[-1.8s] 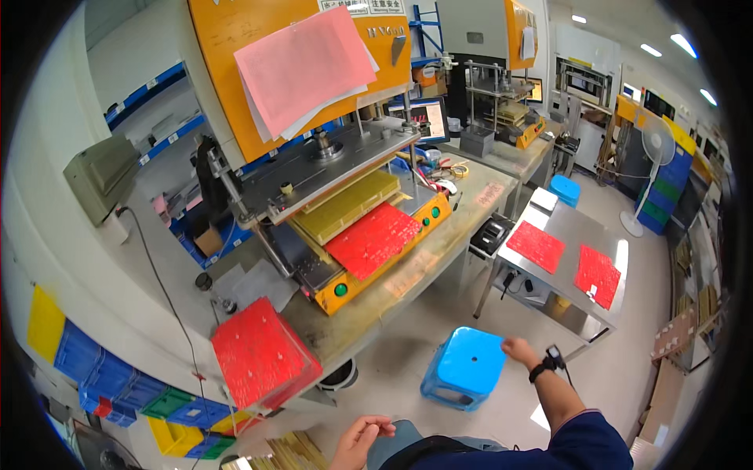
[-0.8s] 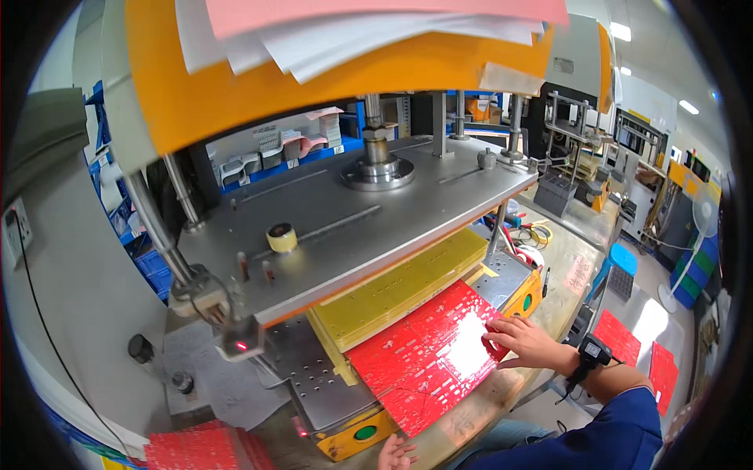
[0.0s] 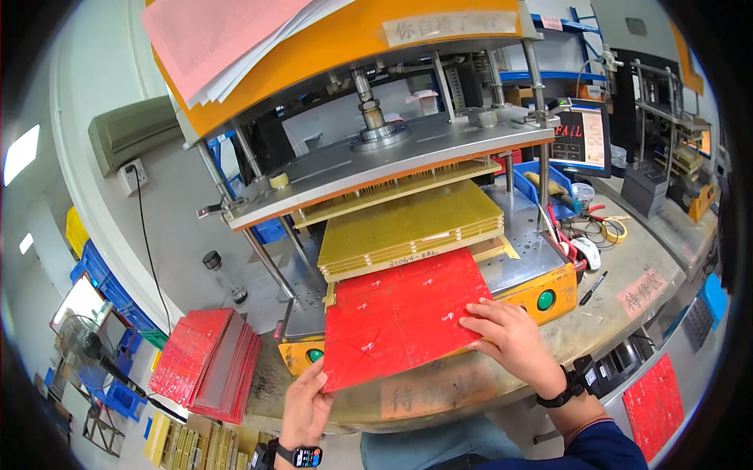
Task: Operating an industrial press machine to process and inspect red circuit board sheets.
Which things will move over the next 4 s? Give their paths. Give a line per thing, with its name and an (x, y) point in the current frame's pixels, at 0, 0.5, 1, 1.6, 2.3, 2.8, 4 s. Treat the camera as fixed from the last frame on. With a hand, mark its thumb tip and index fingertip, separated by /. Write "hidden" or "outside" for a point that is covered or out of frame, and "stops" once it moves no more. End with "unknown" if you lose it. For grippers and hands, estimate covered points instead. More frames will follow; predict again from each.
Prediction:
red circuit board marked with an X: (404, 318) (399, 266) (399, 219) (402, 217) stops
left hand: (324, 375)/(327, 357) (313, 313)/(318, 293) (341, 238)/(340, 228) (349, 238)/(349, 228) stops
right hand: (474, 346)/(468, 321) (472, 293)/(469, 268) (458, 215)/(452, 197) (454, 207)/(450, 192) (454, 211)/(451, 198) (458, 215)/(454, 202) (458, 202)/(458, 195)

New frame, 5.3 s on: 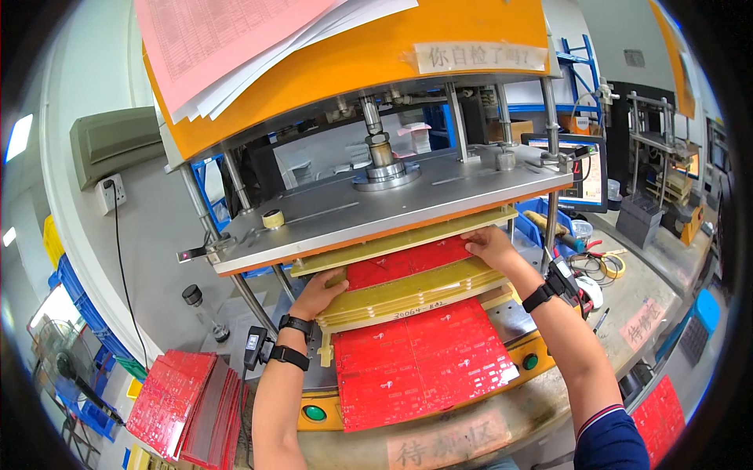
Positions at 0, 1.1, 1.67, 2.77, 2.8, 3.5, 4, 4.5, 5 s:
red circuit board marked with an X: (407, 262) (418, 352) (423, 371) (551, 385) (548, 393) (426, 386) (419, 385) (429, 384) (434, 386)
left hand: (347, 283)/(343, 270) (341, 427)/(332, 395) (342, 447)/(332, 413) (436, 447)/(466, 437) (435, 447)/(469, 438) (433, 448)/(428, 423) (440, 443)/(432, 420) (458, 445)/(453, 423) (467, 449)/(460, 423)
right hand: (465, 246)/(461, 239) (523, 365)/(518, 356) (534, 389)/(533, 382) (600, 299)/(594, 290) (595, 301)/(589, 291) (570, 343)/(558, 334) (514, 411)/(505, 401) (526, 398)/(516, 388) (530, 392)/(521, 381)

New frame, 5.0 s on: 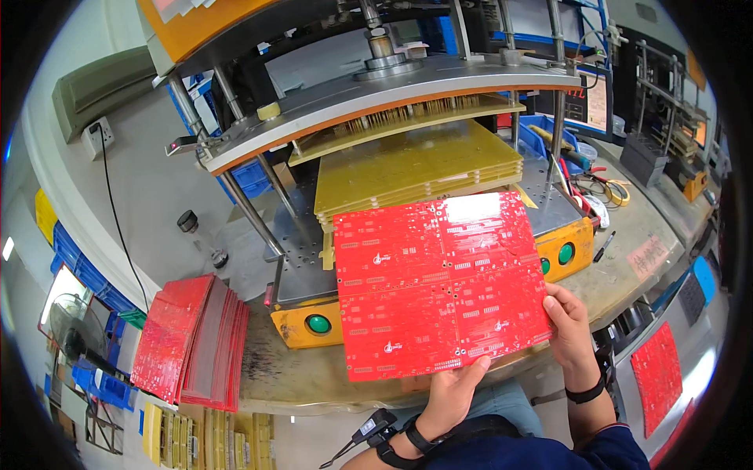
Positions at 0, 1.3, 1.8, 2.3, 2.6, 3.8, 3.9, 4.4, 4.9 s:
red circuit board marked with an X: (446, 286) (453, 288) (448, 207) (411, 231) (428, 237) (397, 158) stops
left hand: (484, 360)/(474, 329) (492, 364)/(491, 337) (396, 396)/(405, 389) (344, 291)/(352, 264) (347, 286)/(360, 263) (360, 377)/(357, 365) stops
right hand: (547, 298)/(535, 286) (548, 298)/(541, 285) (536, 193)/(525, 192) (508, 205)/(507, 173) (511, 251)/(484, 231) (479, 156)/(456, 137) (480, 156)/(456, 136) (477, 148)/(453, 132) (474, 145)/(450, 133)

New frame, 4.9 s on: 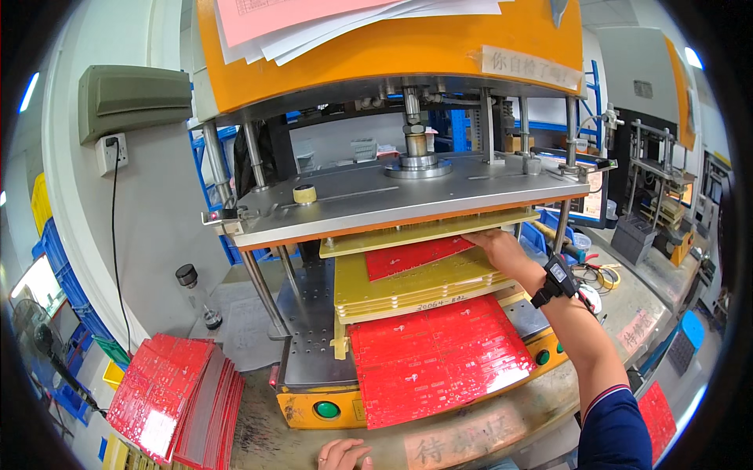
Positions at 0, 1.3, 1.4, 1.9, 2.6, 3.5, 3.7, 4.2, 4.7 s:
left hand: (366, 459)/(364, 450) (352, 437)/(338, 426) (352, 440)/(334, 426) (352, 441)/(334, 429) (352, 440)/(334, 426) (354, 441)/(336, 426) (355, 441)/(336, 427) (352, 442)/(338, 432) (348, 441)/(334, 434)
right hand: (486, 245)/(465, 233) (470, 446)/(469, 444) (463, 434)/(459, 434) (453, 404)/(442, 411) (459, 401)/(440, 408) (479, 405)/(455, 421) (490, 424)/(482, 426) (480, 431)/(478, 428) (481, 433)/(479, 430)

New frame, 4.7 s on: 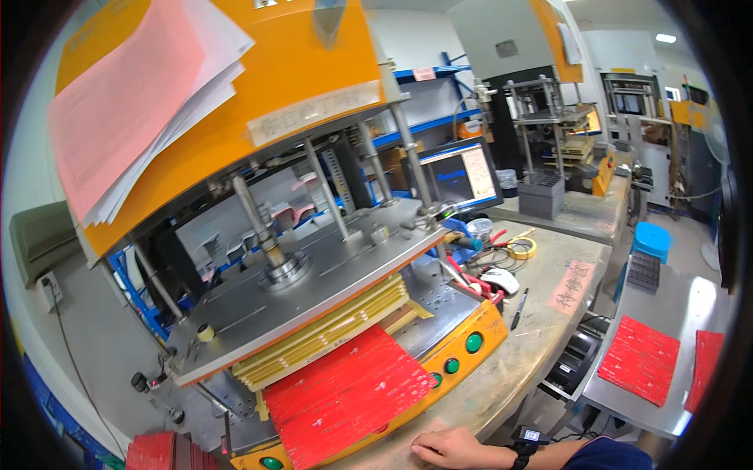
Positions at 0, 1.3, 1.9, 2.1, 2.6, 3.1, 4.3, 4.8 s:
red circuit board marked with an X: hidden hidden hidden hidden hidden hidden (307, 300) (378, 360)
left hand: outside outside outside outside outside outside (257, 329)/(257, 335) (270, 412)/(271, 394)
right hand: (417, 451)/(418, 448) (410, 458)/(416, 455) (410, 458)/(413, 453) (409, 459)/(413, 454) (407, 459)/(412, 455) (391, 363)/(387, 356) (359, 273)/(359, 275) (448, 366)/(430, 367)

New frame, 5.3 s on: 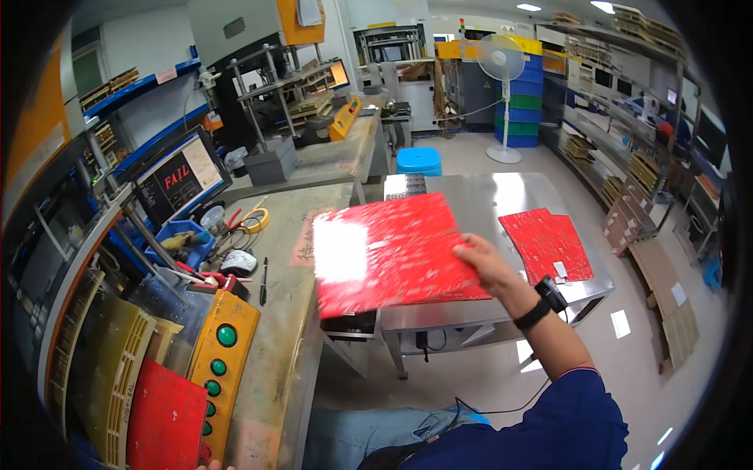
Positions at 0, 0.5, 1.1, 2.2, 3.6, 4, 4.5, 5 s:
red circuit board marked with an X: (394, 255) (449, 258) (472, 247) (474, 249) (427, 269) stops
thin stack of red circuit boards: (165, 421) (165, 421) hidden hidden (186, 441) (214, 468) outside (244, 469)
left hand: outside/(202, 465) (272, 458)/(286, 460) (267, 451)/(278, 459) (300, 430)/(302, 437) outside outside outside outside
right hand: (456, 250)/(452, 243) (495, 254)/(493, 249) (509, 250)/(509, 247) (514, 248)/(514, 248) (288, 374)/(279, 369) (240, 416)/(246, 431) (226, 374)/(228, 390) (247, 456)/(239, 455)

